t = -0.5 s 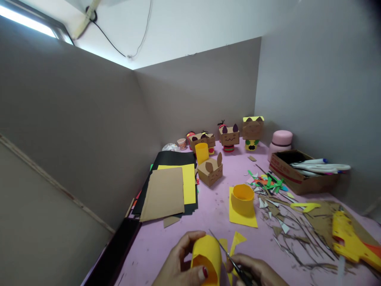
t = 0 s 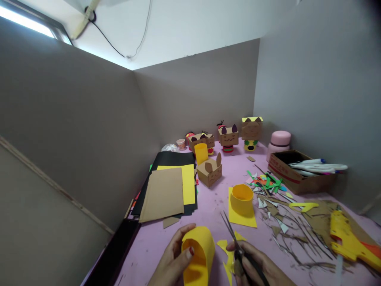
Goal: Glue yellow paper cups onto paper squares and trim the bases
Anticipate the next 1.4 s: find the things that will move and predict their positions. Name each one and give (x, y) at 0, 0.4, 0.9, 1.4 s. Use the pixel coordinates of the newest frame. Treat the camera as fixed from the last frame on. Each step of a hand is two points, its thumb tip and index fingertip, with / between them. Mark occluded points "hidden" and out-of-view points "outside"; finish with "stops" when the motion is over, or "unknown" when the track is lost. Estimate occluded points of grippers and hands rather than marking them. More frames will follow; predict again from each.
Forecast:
large yellow paper cup: (198, 255) (209, 255) (233, 257) (230, 257)
black-handled scissors: hidden (244, 247) (258, 245) (256, 244)
left hand: (191, 246)/(193, 227) (192, 245)/(201, 228) (193, 243)/(204, 231) (198, 236)/(207, 226)

